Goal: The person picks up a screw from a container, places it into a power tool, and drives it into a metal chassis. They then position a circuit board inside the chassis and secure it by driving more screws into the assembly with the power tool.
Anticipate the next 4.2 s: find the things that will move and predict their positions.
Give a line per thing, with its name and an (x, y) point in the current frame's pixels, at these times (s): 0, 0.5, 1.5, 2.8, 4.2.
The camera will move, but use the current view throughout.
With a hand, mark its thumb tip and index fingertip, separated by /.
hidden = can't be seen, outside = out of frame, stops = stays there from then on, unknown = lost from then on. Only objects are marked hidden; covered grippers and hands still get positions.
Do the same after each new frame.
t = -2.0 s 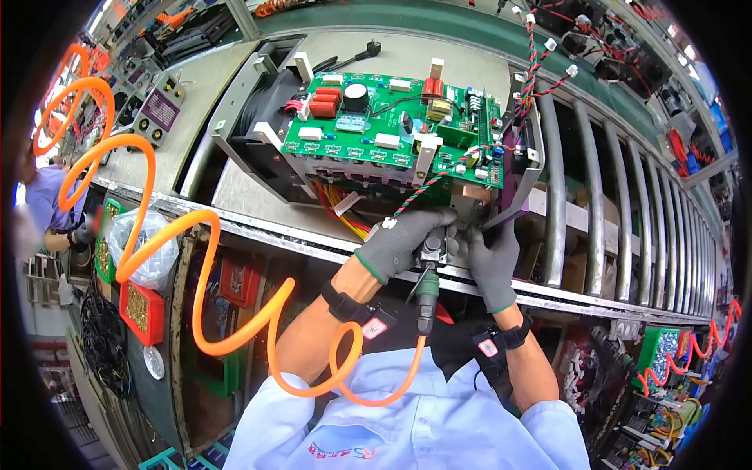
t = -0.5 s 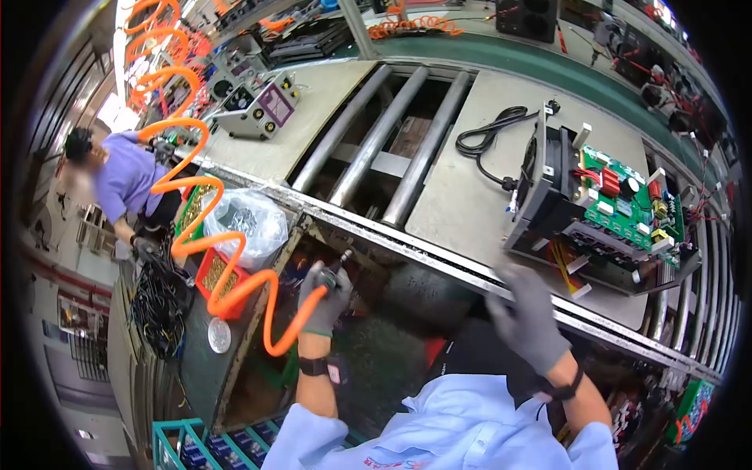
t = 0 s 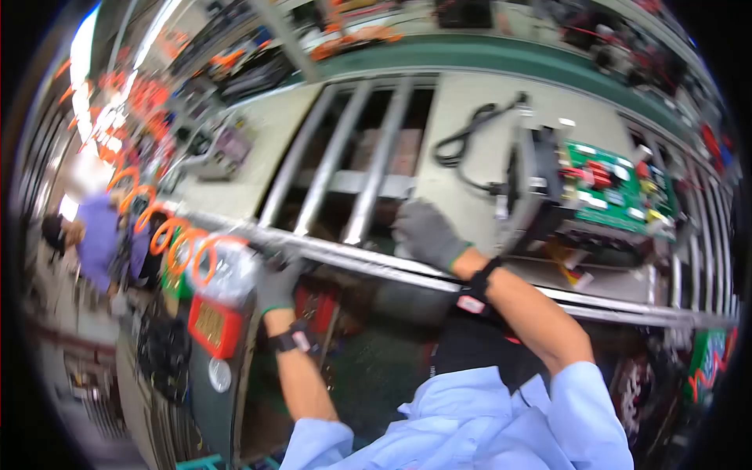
assembled chassis with green circuit board: (593, 194) (660, 220) hidden hidden hidden
beige pallet board: (523, 176) (633, 214) hidden hidden hidden
beige pallet board: (244, 153) (244, 153) (244, 153) (293, 161) (473, 192)
open metal chassis with purple panel: (219, 148) (219, 148) (219, 148) (255, 145) (488, 166)
left hand: (289, 256)/(289, 253) (358, 253)/(339, 244) (324, 212)/(305, 202) (378, 186)/(335, 188) (498, 260)/(495, 235)
right hand: (399, 236)/(402, 234) (525, 267)/(524, 266) (636, 280)/(643, 263) (617, 275)/(623, 263) (528, 187)/(542, 178)

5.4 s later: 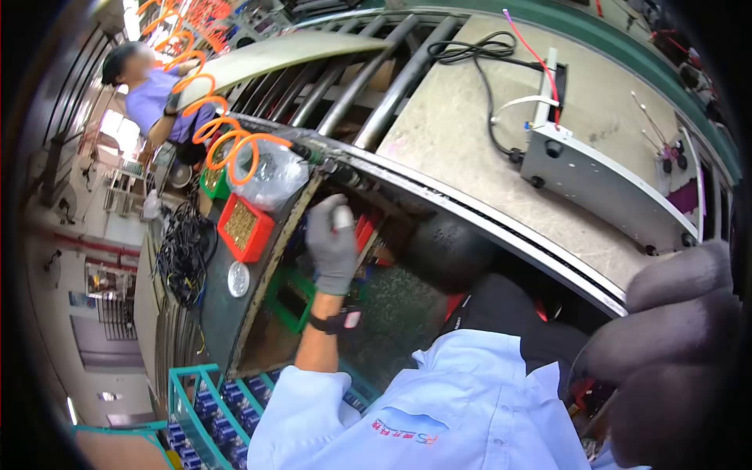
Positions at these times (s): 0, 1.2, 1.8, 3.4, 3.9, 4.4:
open metal chassis with purple panel: (611, 182) (605, 163) (607, 167) stops
silver pneumatic screwdriver with red hose: hidden hidden hidden hidden (539, 332) (529, 348)
left hand: (338, 210)/(335, 197) (238, 230)/(238, 228) (316, 216)/(317, 213) unknown
right hand: (499, 404)/(476, 389) (626, 183)/(641, 172) (623, 190)/(639, 175) unknown

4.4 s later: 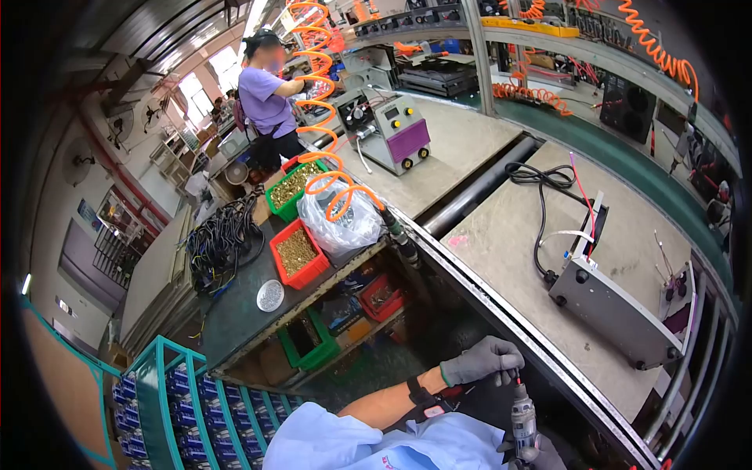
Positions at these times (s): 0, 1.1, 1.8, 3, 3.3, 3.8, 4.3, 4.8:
silver pneumatic screwdriver with red hose: (524, 425) (523, 386) (537, 394) (580, 415) (576, 406) (578, 409) (584, 402) (588, 409)
left hand: (521, 358)/(519, 368) (342, 219)/(347, 214) (332, 214)/(332, 206) (572, 322)/(578, 317) (563, 320)/(564, 316) (499, 296)/(505, 287) (327, 211)/(321, 205) (536, 326)/(540, 318)
right hand: (525, 447)/(512, 449) (506, 415)/(517, 404) (519, 422)/(529, 416) (558, 430)/(565, 431) (554, 423)/(561, 423) (556, 426)/(566, 421) (563, 423)/(569, 420) (564, 426)/(573, 425)

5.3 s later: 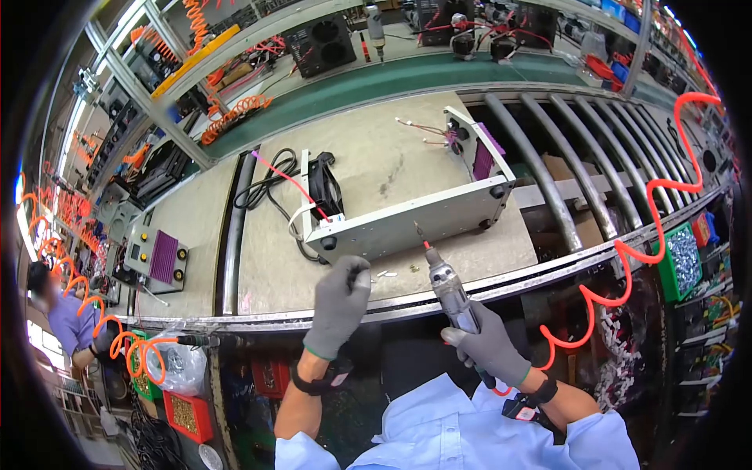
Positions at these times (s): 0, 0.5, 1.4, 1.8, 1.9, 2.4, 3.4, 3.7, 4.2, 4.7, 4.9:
silver pneumatic screwdriver with red hose: (455, 302) (470, 292) (469, 281) (468, 280) (468, 279) (462, 285) (489, 328) (490, 338) (493, 339) (506, 332) (512, 331)
left hand: (364, 273)/(364, 267) (423, 173)/(424, 177) (440, 194)/(441, 197) (440, 195)/(439, 200) (440, 195)/(438, 200) (435, 208)/(442, 207) (423, 271)/(421, 270) (432, 260)/(432, 261) (454, 260)/(451, 277) (467, 257)/(466, 270) (463, 257)/(463, 269)
right hand: (445, 333)/(453, 323) (458, 325)/(467, 319) (465, 318)/(467, 315) (462, 314)/(466, 309) (462, 309)/(465, 307) (469, 305)/(462, 325) (481, 357)/(485, 352) (484, 366)/(485, 355) (493, 368)/(492, 355) (507, 359)/(504, 351) (513, 359)/(510, 353)

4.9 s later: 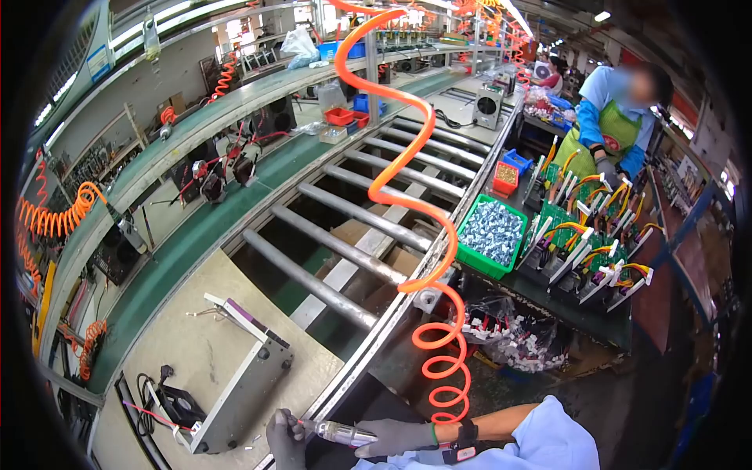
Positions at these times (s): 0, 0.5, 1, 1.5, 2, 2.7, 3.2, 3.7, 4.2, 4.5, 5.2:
silver pneumatic screwdriver with red hose: (345, 435) (326, 450) (312, 444) (305, 432) (304, 423) (315, 422) (311, 423) (308, 425) (323, 436) (329, 442) (330, 462)
left hand: (276, 410)/(286, 414) (269, 430)/(274, 431) (246, 451)/(244, 447) (207, 411)/(209, 405) (227, 363)/(229, 367) (260, 383)/(263, 382) (258, 387)/(259, 390) (253, 390)/(252, 390) (237, 421)/(235, 415) (261, 436)/(260, 434) (273, 439)/(277, 441)
right hand: (358, 454)/(362, 444) (341, 469)/(340, 451) (324, 464)/(330, 454) (310, 451)/(321, 446) (309, 442)/(321, 438) (314, 438)/(318, 424) (313, 438)/(317, 430) (306, 442)/(314, 429) (329, 455)/(339, 448) (337, 461)/(341, 450) outside/(348, 468)

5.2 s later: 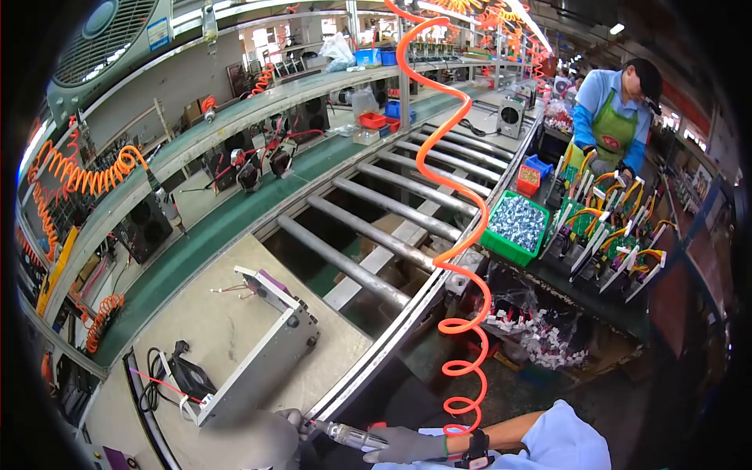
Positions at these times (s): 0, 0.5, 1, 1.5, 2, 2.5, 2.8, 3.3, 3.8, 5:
silver pneumatic screwdriver with red hose: (355, 438) (347, 452) (333, 440) (296, 437) (285, 435) (279, 439) (280, 442) (323, 429) (353, 429) (332, 449)
left hand: (295, 411)/(299, 415) (289, 436)/(295, 440) (267, 423)/(263, 418) (245, 425)/(241, 419) (216, 380)/(218, 382) (224, 385)/(225, 390) (222, 391)/(225, 393) (241, 387)/(238, 380) (278, 401)/(278, 399) (275, 425)/(287, 429)
right hand: (366, 459)/(372, 448) outside/(366, 458) (344, 462)/(352, 453) (306, 458)/(312, 451) (294, 458)/(302, 452) (282, 456)/(295, 463) (279, 455)/(292, 461) (329, 450)/(337, 446) (356, 448)/(362, 442) (346, 469)/(350, 460)

